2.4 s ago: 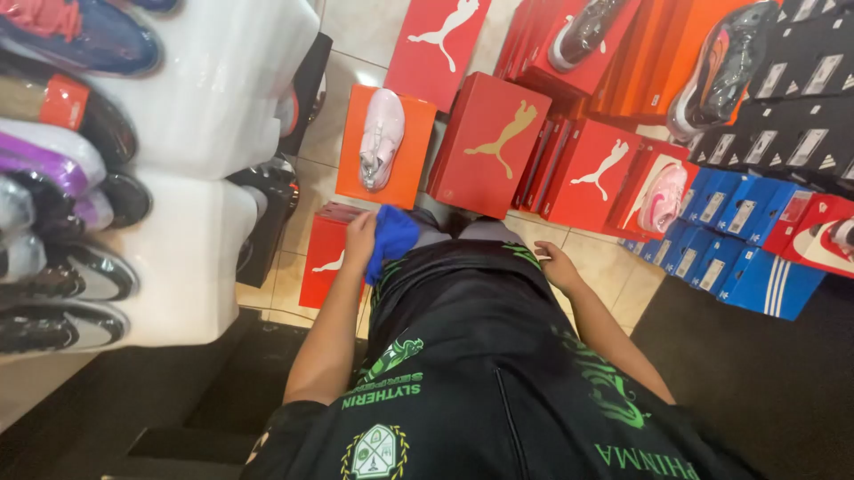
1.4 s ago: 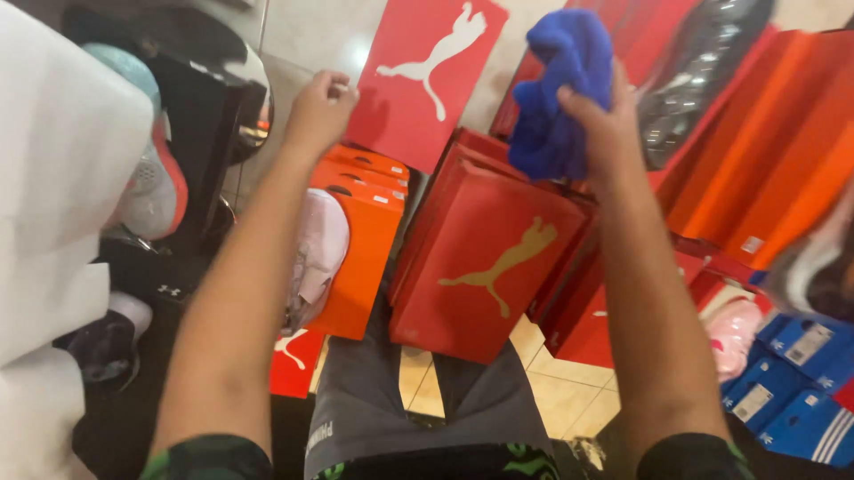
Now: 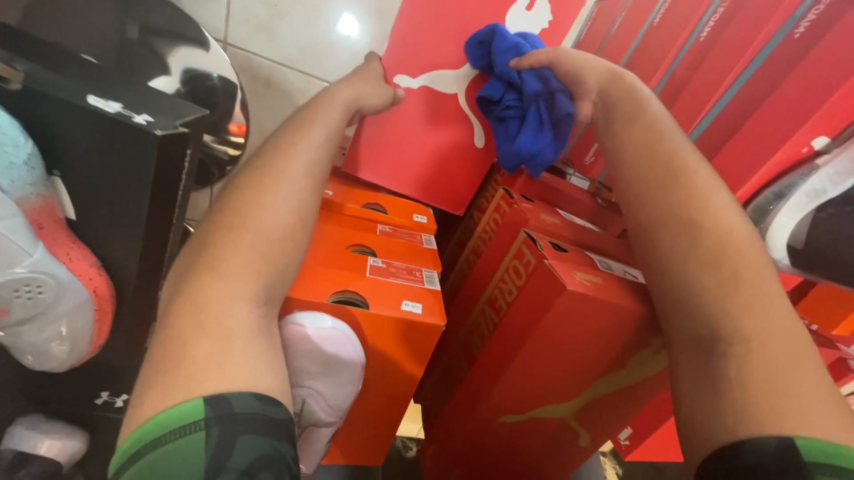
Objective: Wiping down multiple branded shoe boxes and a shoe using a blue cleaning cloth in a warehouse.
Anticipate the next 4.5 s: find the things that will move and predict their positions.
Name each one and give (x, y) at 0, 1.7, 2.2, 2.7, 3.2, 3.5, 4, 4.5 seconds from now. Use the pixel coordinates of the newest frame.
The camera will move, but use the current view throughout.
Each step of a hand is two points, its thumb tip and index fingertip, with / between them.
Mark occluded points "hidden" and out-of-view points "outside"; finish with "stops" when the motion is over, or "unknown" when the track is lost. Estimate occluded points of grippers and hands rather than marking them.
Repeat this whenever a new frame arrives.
blue cleaning cloth: (523, 100) (682, 77) outside outside outside outside outside outside
red Puma shoe box with white logo: (454, 87) (457, 78) outside outside (519, 406) (539, 417) (527, 437) (519, 360)
right hand: (510, 65)/(498, 85) (746, 4)/(719, 9) unknown

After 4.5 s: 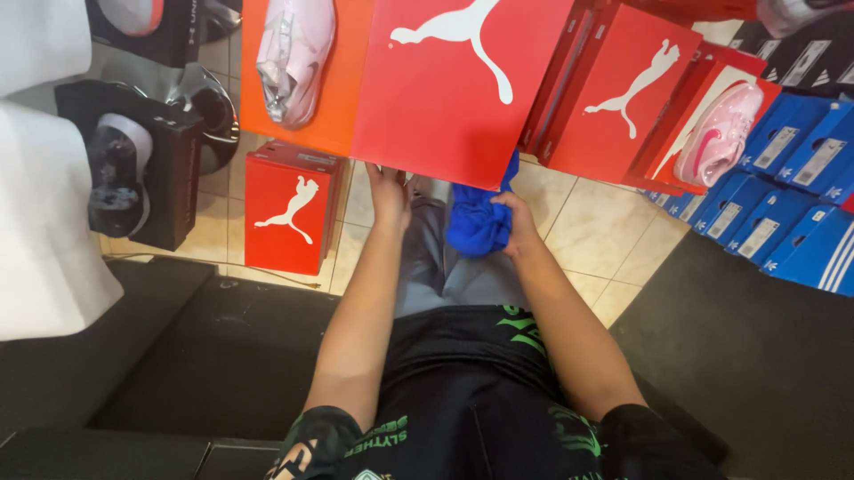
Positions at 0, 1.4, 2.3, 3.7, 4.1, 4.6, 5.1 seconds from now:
blue cleaning cloth: (480, 213) outside (460, 11) (435, 137) outside outside (512, 34)
red Puma shoe box with white logo: (460, 60) (463, 48) (438, 77) (458, 62) (454, 74) (447, 60) (456, 55)
left hand: (355, 148)/(362, 140) (397, 147)/(387, 137) (349, 176)/(334, 163) (343, 182)/(329, 167) (343, 180)/(331, 169) (349, 164)/(332, 151) (350, 162)/(333, 149)
right hand: (491, 193)/(481, 186) (530, 69)/outside (437, 46)/outside (420, 183)/(384, 165) (409, 14)/outside (477, 10)/outside (481, 89)/(450, 46)

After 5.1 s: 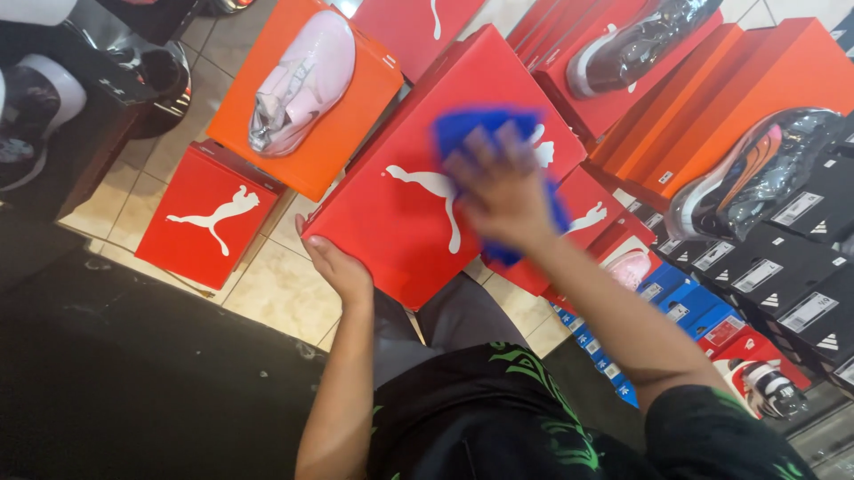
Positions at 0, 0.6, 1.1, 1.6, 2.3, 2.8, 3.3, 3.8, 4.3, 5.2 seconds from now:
blue cleaning cloth: (496, 173) (441, 230) (381, 260) (356, 245) (444, 255) (449, 250) (526, 188) (485, 207) (472, 248) (545, 174)
red Puma shoe box with white logo: (447, 171) (444, 170) (450, 174) (463, 175) (461, 173) (465, 175) (445, 161) (449, 164) (455, 161) (470, 168)
left hand: (320, 229)/(305, 206) (317, 237)/(298, 211) (314, 237)/(302, 211) (321, 231)/(314, 212) (326, 238)/(288, 209) (366, 214)/(362, 173) (405, 152)/(381, 123) (406, 153)/(387, 127) (406, 151)/(389, 126) (421, 152)/(398, 124)
right hand: (458, 202)/(445, 161) (421, 265)/(394, 238) (356, 283)/(327, 259) (321, 268)/(304, 234) (414, 269)/(412, 233) (414, 273)/(417, 231) (530, 186)/(541, 166) (489, 196)/(493, 188) (466, 239)/(478, 218) (516, 205)/(511, 195)

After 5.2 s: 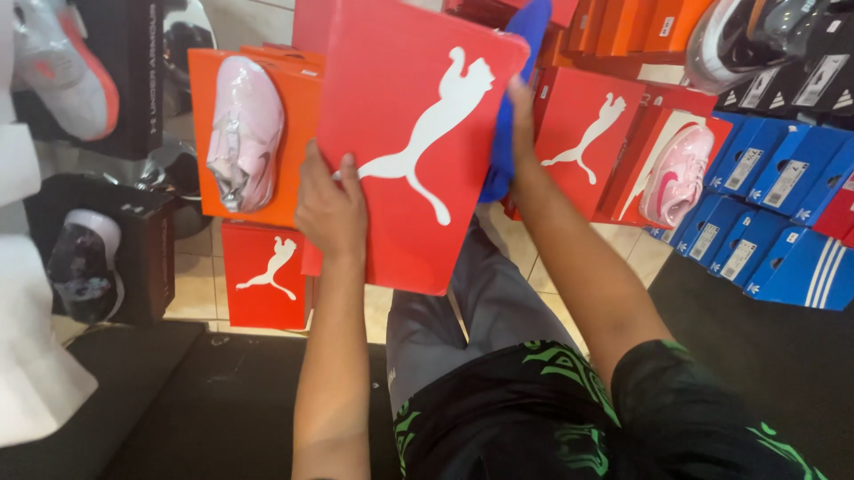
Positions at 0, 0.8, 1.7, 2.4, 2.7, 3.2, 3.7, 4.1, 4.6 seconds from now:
blue cleaning cloth: (511, 107) (496, 165) (454, 283) (445, 301) (491, 208) (431, 187) (352, 255) (425, 269) (382, 266)
red Puma shoe box with white logo: (407, 147) (416, 153) (415, 159) (416, 160) (419, 157) (411, 159) (397, 165) (381, 160) (385, 166)
left hand: (348, 156)/(313, 142) (352, 159)/(318, 137) (352, 162)/(321, 132) (354, 165)/(315, 140) (353, 166)/(322, 138) (326, 163)/(313, 131) (394, 257)/(361, 224) (414, 275)/(400, 260) (353, 265)/(342, 252)
right hand: (492, 155)/(488, 145) (484, 141)/(487, 125) (455, 231)/(443, 220) (469, 253)/(443, 240) (478, 166)/(471, 150) (390, 198)/(406, 146) (357, 182)/(338, 115) (362, 166)/(341, 107) (357, 165)/(337, 101)

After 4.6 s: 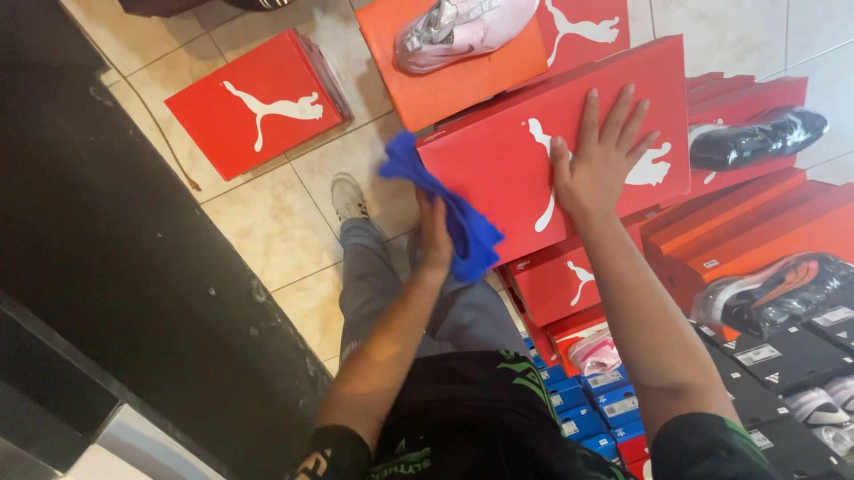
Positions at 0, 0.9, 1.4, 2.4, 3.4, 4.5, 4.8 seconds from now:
blue cleaning cloth: (447, 211) (456, 229) (465, 242) (490, 129) (442, 142) (635, 72) (521, 112)
red Puma shoe box with white logo: (560, 157) (561, 151) (564, 149) (587, 157) (585, 154) (588, 161) (596, 159)
left hand: (439, 187)/(422, 169) (439, 194)/(430, 186) (453, 228)/(434, 210) (532, 100)/(520, 94) (467, 124)/(478, 111) (680, 63)/(703, 31) (557, 101)/(564, 79)
right hand: (550, 136)/(591, 90) (553, 136)/(592, 93) (551, 136)/(591, 93) (553, 142)/(587, 99) (557, 138)/(591, 99) (559, 141)/(589, 109) (561, 141)/(595, 102)

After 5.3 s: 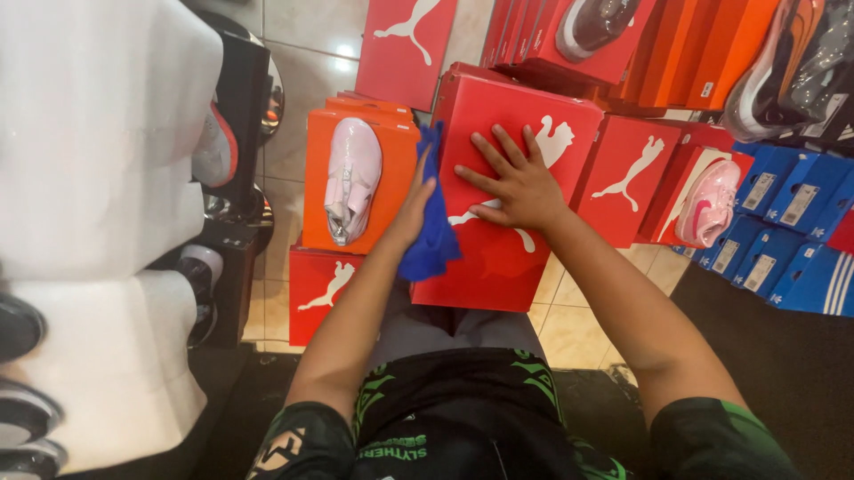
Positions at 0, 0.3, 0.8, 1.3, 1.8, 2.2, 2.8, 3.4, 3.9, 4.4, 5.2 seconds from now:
blue cleaning cloth: (430, 213) (417, 290) (429, 228) (459, 128) (456, 172) (502, 143) (512, 110) (509, 106) (488, 100) (490, 96) (508, 228)
left hand: (435, 176)/(431, 146) (417, 255)/(412, 228) (432, 190)/(426, 162) (479, 87)/(461, 50) (503, 173)/(481, 133) (447, 172)/(421, 150) (449, 172)/(422, 169) (451, 173)/(425, 169) (450, 170)/(423, 168) (434, 177)/(427, 160) (360, 185)/(365, 165)
right hand: (465, 208)/(454, 169) (466, 208)/(455, 168) (467, 207)/(454, 168) (469, 198)/(469, 170) (528, 183)/(519, 134) (484, 201)/(471, 165) (495, 116)/(488, 68) (482, 113)/(473, 67) (464, 98)/(462, 63) (456, 153)/(447, 103) (469, 275)/(474, 227)

